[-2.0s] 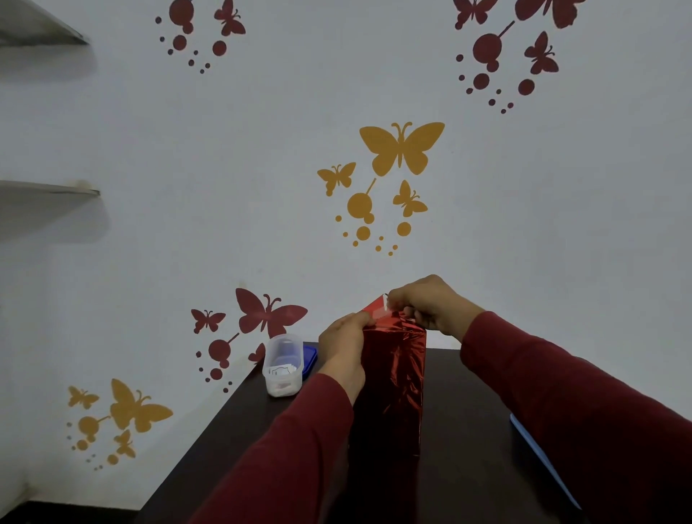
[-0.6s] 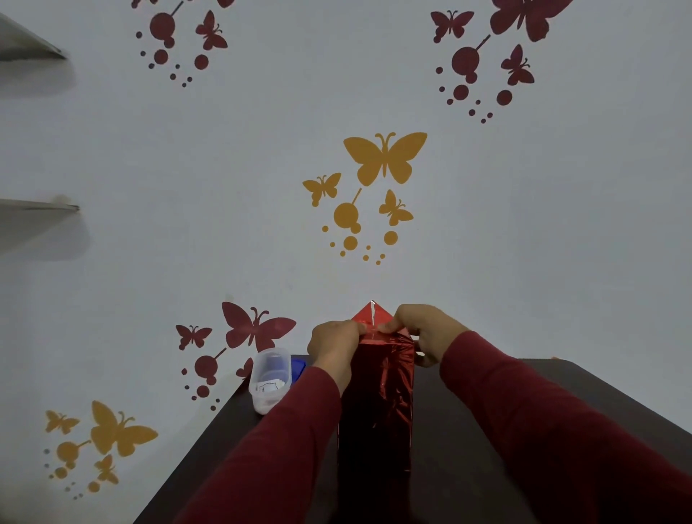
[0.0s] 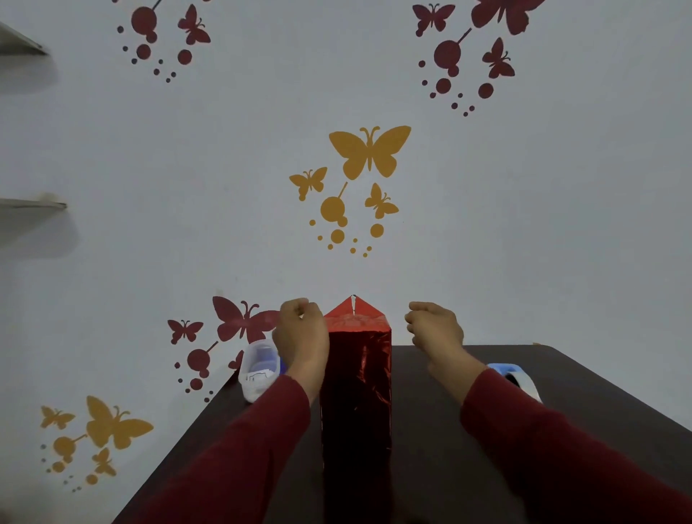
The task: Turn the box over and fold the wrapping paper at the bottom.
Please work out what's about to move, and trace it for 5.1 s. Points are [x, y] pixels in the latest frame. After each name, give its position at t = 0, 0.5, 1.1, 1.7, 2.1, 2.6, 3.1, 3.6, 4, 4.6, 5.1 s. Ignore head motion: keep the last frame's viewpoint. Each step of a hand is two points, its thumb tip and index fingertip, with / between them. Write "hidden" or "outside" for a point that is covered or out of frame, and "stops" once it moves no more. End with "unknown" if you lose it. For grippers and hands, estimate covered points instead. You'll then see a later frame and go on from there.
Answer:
piece of clear tape: hidden hidden hidden hidden [562, 454] [567, 425] [452, 341] [370, 319] [366, 318] stops
left hand: [306, 311]/[307, 311] [540, 439]/[506, 383] [561, 452]/[516, 384] [556, 453]/[520, 392] [529, 434]/[508, 394] [552, 409]/[567, 416] [442, 334]/[444, 342] [362, 317]/[363, 323] [336, 293]/[327, 286] [356, 318]/[347, 327] [354, 320]/[346, 328]
right hand: [416, 319]/[411, 305] [543, 384]/[540, 394] [540, 422]/[546, 424] [553, 437]/[553, 443] [557, 461]/[567, 481] [587, 385]/[551, 409] [466, 344]/[460, 319] [381, 317]/[381, 292] [382, 317]/[382, 295] [377, 314]/[378, 292] [372, 324]/[382, 282]

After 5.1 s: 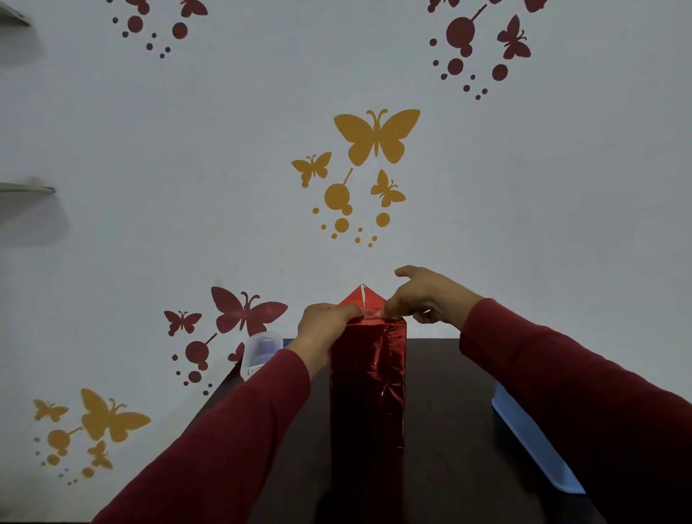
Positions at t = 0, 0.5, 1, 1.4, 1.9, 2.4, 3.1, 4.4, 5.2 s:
piece of clear tape: hidden hidden hidden hidden hidden hidden [580, 432] [509, 386] [366, 328]
left hand: [364, 312]/[355, 321] [362, 312]/[353, 318] [362, 310]/[353, 316] [373, 297]/[366, 278] [591, 453]/[542, 372] [583, 449]/[529, 378] [584, 449]/[529, 383] [509, 389]/[507, 365] [351, 329]/[353, 330]
right hand: [385, 317]/[393, 272] [382, 316]/[378, 306] [380, 311]/[381, 311] [463, 345]/[457, 344] [587, 407]/[594, 423] [569, 417]/[561, 417] [582, 443]/[578, 440] [517, 361]/[498, 377] [383, 329]/[383, 298]

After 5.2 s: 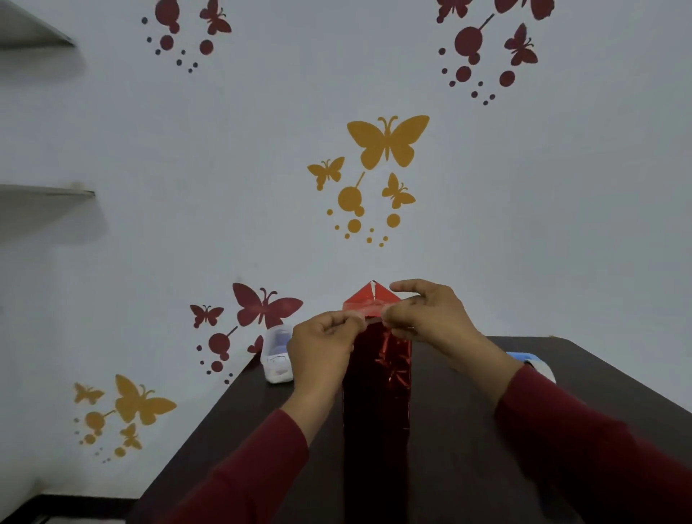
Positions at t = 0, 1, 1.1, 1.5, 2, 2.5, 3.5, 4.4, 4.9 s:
red foil-wrapped box: [377, 373] [374, 364] [374, 364] [377, 366] [374, 365] [370, 369] [363, 365] [370, 375] [370, 375]
piece of clear tape: [373, 317] [349, 306] [350, 307] [352, 308] [349, 310] hidden hidden hidden hidden
left hand: [359, 317]/[361, 318] [343, 313]/[347, 319] [343, 313]/[348, 319] [346, 304]/[354, 310] [344, 309]/[354, 312] [349, 308]/[348, 312] [368, 272]/[363, 273] [578, 433]/[539, 357] [585, 437]/[532, 362]
right hand: [387, 317]/[389, 290] [359, 303]/[353, 283] [360, 304]/[353, 284] [360, 308]/[360, 281] [353, 306]/[358, 296] [378, 305]/[362, 307] [389, 342]/[381, 292] [584, 391]/[589, 408] [551, 407]/[556, 413]

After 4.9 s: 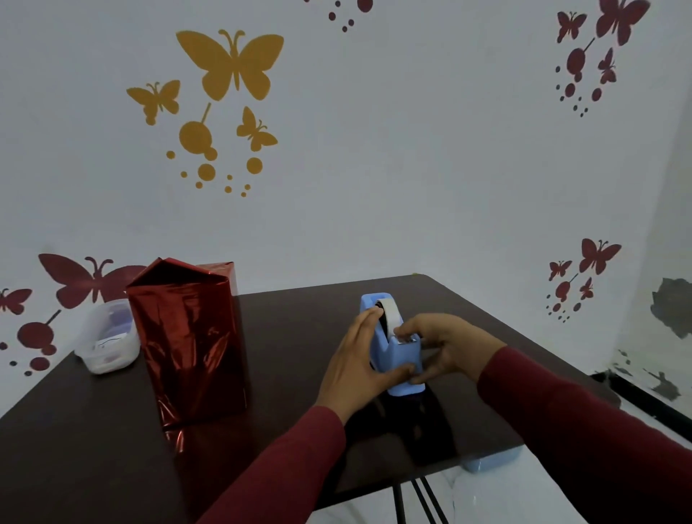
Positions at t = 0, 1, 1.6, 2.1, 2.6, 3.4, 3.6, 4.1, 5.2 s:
piece of clear tape: hidden [417, 394] [418, 369] [413, 358] [407, 353] [258, 261] [214, 252] [217, 258] [194, 258]
left hand: [417, 363]/[379, 302] [384, 351]/[374, 318] [415, 362]/[411, 358] [401, 347]/[399, 352] [394, 343]/[386, 325] [225, 262]/[233, 248] [184, 249]/[177, 221] [192, 248]/[190, 253] [172, 275]/[169, 275]
right hand: [395, 341]/[400, 345] [406, 375]/[409, 388] [434, 342]/[412, 352] [424, 368]/[432, 334] [422, 365]/[429, 344] [278, 274]/[294, 244] [241, 249]/[272, 221] [223, 267]/[257, 234] [200, 238]/[251, 210]

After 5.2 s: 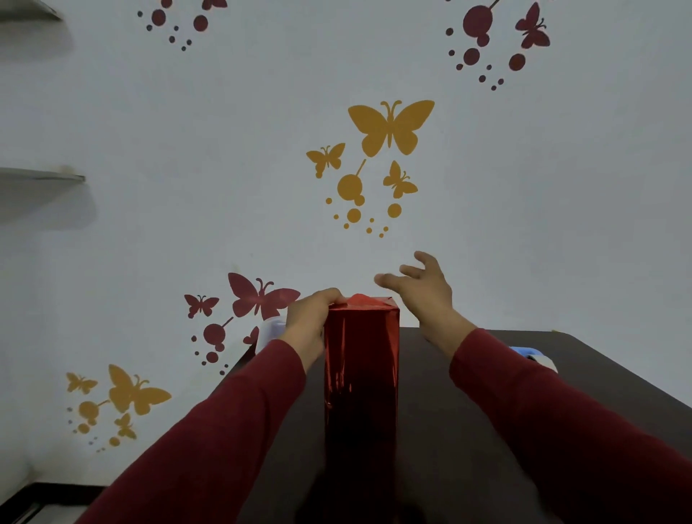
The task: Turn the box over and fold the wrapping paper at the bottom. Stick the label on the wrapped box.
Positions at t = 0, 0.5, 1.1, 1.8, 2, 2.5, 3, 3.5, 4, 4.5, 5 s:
red foil-wrapped box: [362, 365] [361, 367] [361, 367] [362, 366] [362, 366] [362, 366] [362, 357] [377, 385] [381, 399] stops
piece of clear tape: [365, 292] [354, 291] [355, 299] [354, 305] hidden hidden hidden hidden hidden hidden hidden
left hand: [347, 304]/[344, 303] [346, 304]/[344, 304] [346, 305]/[343, 304] [349, 276]/[343, 293] [350, 297]/[341, 305] [337, 297]/[335, 307] [344, 363]/[344, 337] [340, 352]/[344, 375] [300, 345]/[300, 358] [275, 342]/[271, 332] [276, 344]/[281, 333]
right hand: [377, 276]/[413, 254] [358, 284]/[359, 277] [358, 295]/[362, 290] [359, 300]/[365, 296] [357, 298]/[366, 298] [358, 298]/[361, 292] [378, 364]/[391, 336] [403, 369]/[387, 378] [348, 358]/[338, 340] [282, 382]/[277, 374] [284, 378]/[279, 369]

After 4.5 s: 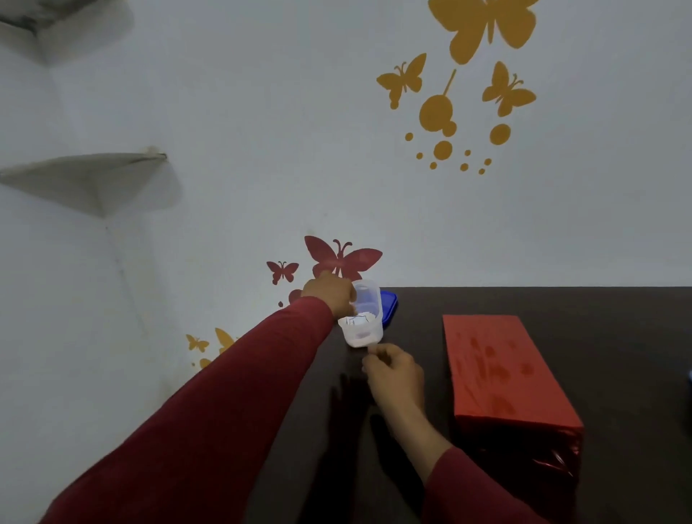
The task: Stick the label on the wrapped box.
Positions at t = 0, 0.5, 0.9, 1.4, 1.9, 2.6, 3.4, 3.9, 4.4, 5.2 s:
white gift label with pink print: [360, 319] [361, 314] [362, 294] [342, 370] [344, 373] [341, 375] [343, 377] [335, 380] [291, 383] [453, 300]
white label backing paper: hidden hidden hidden hidden hidden hidden hidden hidden [363, 378] [370, 416]
left hand: [358, 310]/[353, 299] [360, 312]/[364, 299] [354, 280]/[364, 281] [333, 358]/[342, 352] [340, 370]/[345, 361] [337, 378]/[345, 366] [339, 375]/[343, 366] [338, 374]/[331, 366] [274, 386]/[272, 372] [437, 301]/[426, 308]
right hand: [370, 360]/[363, 350] [371, 354]/[365, 343] [377, 339]/[384, 318] [351, 370]/[345, 356] [350, 369]/[341, 359] [349, 372]/[339, 361] [350, 371]/[337, 361] [341, 374]/[335, 363] [387, 361]/[382, 340] [477, 294]/[472, 293]

